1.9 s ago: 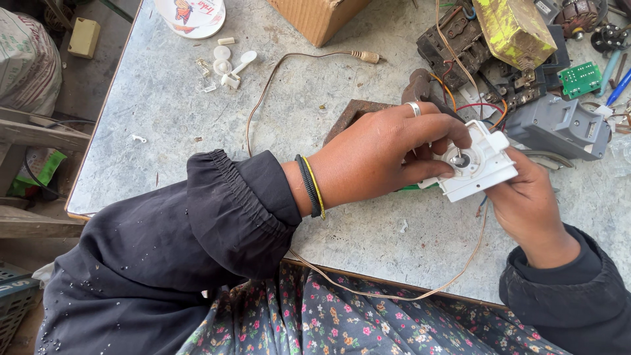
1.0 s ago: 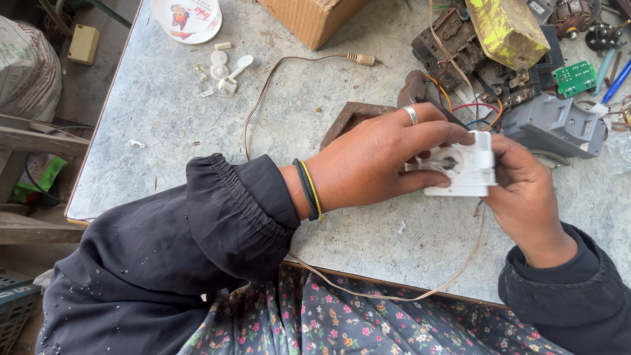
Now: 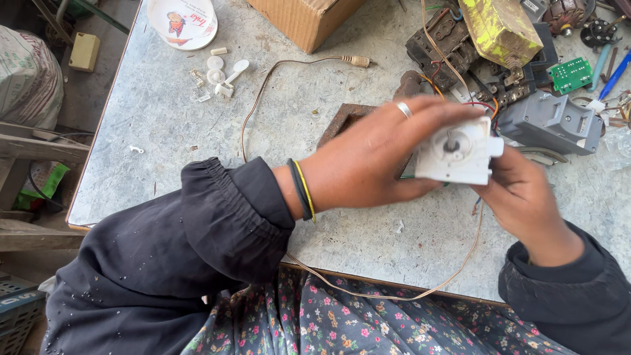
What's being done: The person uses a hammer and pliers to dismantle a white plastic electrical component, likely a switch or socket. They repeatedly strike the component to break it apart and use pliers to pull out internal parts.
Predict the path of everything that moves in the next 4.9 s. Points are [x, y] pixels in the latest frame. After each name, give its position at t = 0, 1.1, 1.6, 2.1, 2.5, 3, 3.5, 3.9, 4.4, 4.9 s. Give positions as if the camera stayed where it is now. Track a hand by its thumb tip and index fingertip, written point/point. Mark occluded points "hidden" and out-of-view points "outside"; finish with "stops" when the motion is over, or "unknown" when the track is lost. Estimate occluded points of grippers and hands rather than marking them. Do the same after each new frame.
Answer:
white plastic switch housing with metal shaft: [456, 151] [386, 82] [393, 92] [395, 93] [388, 95] [392, 93] [404, 120] [393, 135] [383, 125] [392, 129]
rusty claw hammer: [414, 91] [483, 126] [523, 111] [591, 100] [511, 120] [525, 106] [560, 106] [498, 129] [463, 161] [495, 155]
left hand: [436, 187]/[483, 104] [381, 118]/[395, 45] [384, 137]/[404, 56] [389, 133]/[399, 59] [379, 133]/[393, 26] [378, 135]/[397, 24] [374, 155]/[427, 57] [370, 174]/[412, 103] [374, 154]/[391, 93] [393, 165]/[401, 94]
right hand: [474, 174]/[470, 143] [483, 153]/[496, 130] [503, 167]/[506, 146] [542, 174]/[570, 119] [494, 180]/[508, 138] [489, 170]/[503, 115] [521, 175]/[542, 119] [494, 191]/[505, 138] [474, 208]/[476, 166] [495, 210]/[506, 169]

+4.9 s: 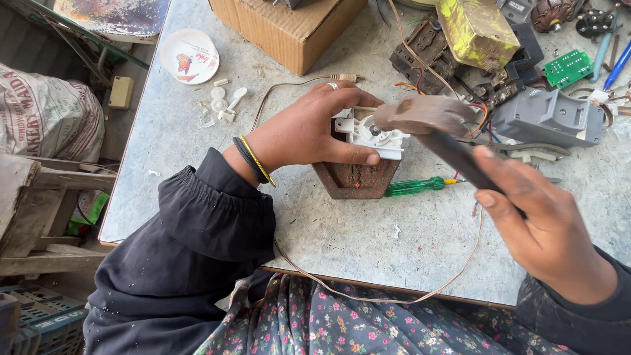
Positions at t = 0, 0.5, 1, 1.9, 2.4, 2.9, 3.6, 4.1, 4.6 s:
white plastic switch housing with metal shaft: [373, 135] [378, 137] [375, 138] [371, 139] [374, 145] [377, 130] [369, 118] [364, 98] [415, 151]
rusty claw hammer: [449, 148] [496, 123] [486, 121] [469, 117] [478, 127] [440, 137] [446, 134] [429, 143] [462, 151]
left hand: [375, 167]/[379, 103] [375, 170]/[380, 109] [371, 171]/[375, 109] [369, 171]/[375, 111] [365, 181]/[379, 108] [373, 150]/[377, 86] [367, 117]/[377, 74] [346, 84]/[358, 48] [396, 150]/[412, 103]
right hand: [489, 205]/[492, 163] [524, 193]/[530, 142] [561, 195]/[563, 158] [474, 203]/[476, 154] [490, 191]/[509, 132] [460, 190]/[459, 141] [469, 173]/[471, 129] [465, 175]/[460, 142] [434, 210]/[469, 171]

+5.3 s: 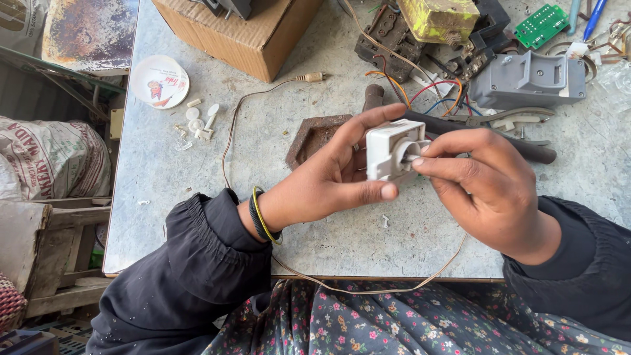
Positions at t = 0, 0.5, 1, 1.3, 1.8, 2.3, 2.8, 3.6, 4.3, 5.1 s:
white plastic switch housing with metal shaft: [394, 149] [398, 157] [406, 172] [398, 174] [389, 191] [388, 176] [391, 181] [387, 179] [372, 156] [379, 150]
left hand: [391, 192]/[400, 111] [392, 201]/[407, 126] [388, 171]/[415, 141] [377, 156]/[414, 143] [374, 158]/[404, 169] [378, 158]/[393, 149] [384, 169]/[394, 153] [398, 184]/[391, 147] [365, 138]/[378, 135] [370, 138]/[384, 115]
right hand: [423, 168]/[421, 162] [429, 171]/[442, 156] [425, 191]/[440, 171] [418, 191]/[427, 167] [411, 209]/[416, 190] [411, 198]/[422, 171] [417, 193]/[431, 181] [415, 200]/[420, 176] [408, 174]/[401, 149] [416, 170]/[417, 141]

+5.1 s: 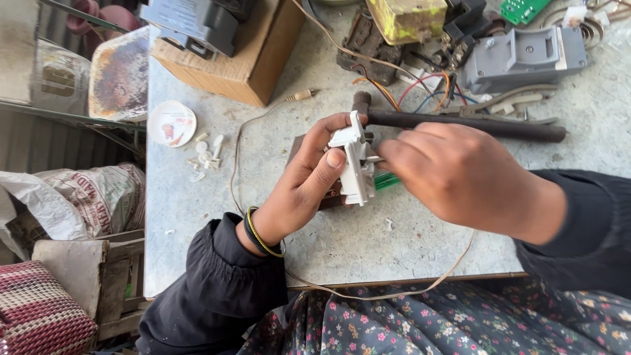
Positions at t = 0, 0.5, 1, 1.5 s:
white plastic switch housing with metal shaft: [354, 159] [360, 162] [367, 160] [360, 157]
left hand: [337, 151]/[356, 123] [366, 200]/[359, 125] [363, 197]/[371, 138] [357, 205]/[355, 128]
right hand: [397, 172]/[390, 144] [405, 172]/[397, 144] [389, 175]/[385, 158] [382, 179]/[376, 163]

